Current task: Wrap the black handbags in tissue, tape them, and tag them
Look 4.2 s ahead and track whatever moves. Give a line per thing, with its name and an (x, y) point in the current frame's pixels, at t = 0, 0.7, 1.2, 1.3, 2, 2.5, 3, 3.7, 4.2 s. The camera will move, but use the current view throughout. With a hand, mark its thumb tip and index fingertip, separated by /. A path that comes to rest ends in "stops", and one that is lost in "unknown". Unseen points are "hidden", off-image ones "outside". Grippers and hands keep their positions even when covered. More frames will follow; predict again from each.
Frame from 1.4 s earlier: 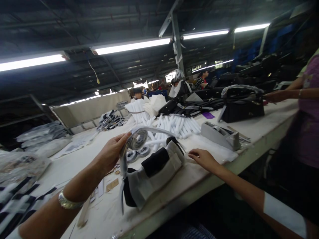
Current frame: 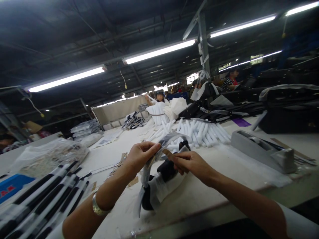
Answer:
tissue-wrapped black handbag: (163, 179) (160, 180) (158, 182) (158, 182) (158, 184) (160, 187) (163, 187) (165, 184) (170, 180)
brown and white cardboard strip: (170, 155) (157, 152) (149, 146) (149, 143) (150, 151) (154, 166) (161, 153) (165, 152) (165, 151)
left hand: (163, 144)/(161, 150) (161, 146)/(161, 148) (163, 148)/(161, 143) (163, 148)/(151, 133) (164, 149)/(162, 145) (162, 151)/(164, 153) (157, 154)/(161, 150) (166, 155)/(166, 145) (164, 150)/(161, 148)
right hand: (171, 157)/(171, 165) (162, 154)/(160, 155) (163, 146)/(163, 151) (163, 147)/(164, 153) (167, 155)/(165, 153) (165, 151)/(163, 151) (163, 152)/(165, 157) (169, 151)/(166, 153) (219, 147)/(218, 145)

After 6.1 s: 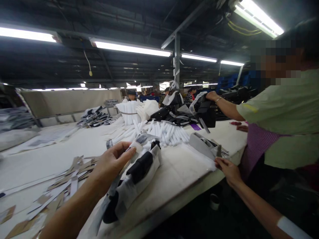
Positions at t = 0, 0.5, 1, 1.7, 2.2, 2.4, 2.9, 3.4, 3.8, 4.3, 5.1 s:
tissue-wrapped black handbag: (135, 181) (129, 184) (131, 185) (132, 185) (133, 184) (133, 184) (135, 187) (135, 184) (131, 185) (136, 173) (138, 173)
brown and white cardboard strip: (136, 147) (140, 147) (140, 149) (142, 152) (141, 153) (140, 153) (140, 154) (142, 153) (138, 152) (141, 152) (138, 148)
piece of clear tape: (215, 159) (151, 151) (142, 150) (144, 156) (143, 156) (142, 155) (142, 156) (144, 154) (139, 154) hidden hidden
left hand: (138, 147)/(136, 147) (140, 149)/(139, 149) (141, 153)/(140, 152) (141, 155)/(139, 153) (141, 157)/(139, 155) (140, 157)/(139, 156) (141, 156)/(139, 156) (142, 158)/(141, 156) (138, 156)/(138, 154) (139, 163)/(137, 155) (91, 193)/(97, 188)
right hand: (213, 153)/(214, 157) (154, 155)/(151, 157) (143, 150)/(146, 161) (145, 158)/(142, 159) (143, 157)/(143, 157) (142, 157)/(143, 158) (142, 158)/(143, 158) (142, 156)/(144, 148) (147, 151)/(142, 147) (142, 143)/(139, 149) (151, 176)/(152, 170)

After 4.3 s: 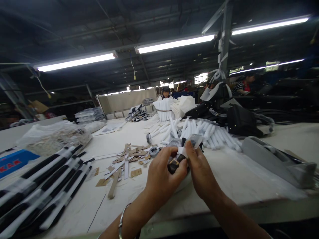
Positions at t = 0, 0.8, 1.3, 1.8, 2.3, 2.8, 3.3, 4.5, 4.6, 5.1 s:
brown hang tag with string: hidden hidden (132, 164) (129, 149) (159, 164) (184, 174) (199, 176) (177, 179) (174, 178) (169, 175)
left hand: (182, 162)/(181, 154) (139, 175)/(142, 172) (134, 162)/(133, 161) (127, 138)/(126, 141) (154, 138)/(151, 143) (166, 143)/(162, 141) (172, 146)/(174, 142) (154, 155)/(156, 152) (159, 160)/(161, 156) (160, 157)/(158, 159)
right hand: (187, 143)/(181, 148) (191, 178)/(191, 172) unknown

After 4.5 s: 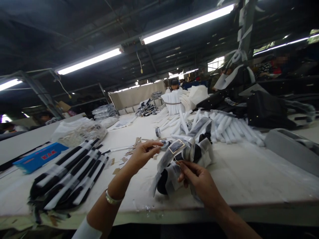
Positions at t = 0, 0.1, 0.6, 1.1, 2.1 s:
brown hang tag with string: (185, 173) (182, 171) (177, 168) (180, 173) hidden
left hand: (162, 148)/(164, 145) (167, 153)/(169, 149) (168, 150)/(166, 152) (149, 149)/(151, 150) (158, 161)/(158, 140)
right hand: (179, 163)/(175, 163) (176, 160)/(171, 160) (171, 160)/(170, 155) (183, 179)/(177, 172) (163, 157)/(155, 134)

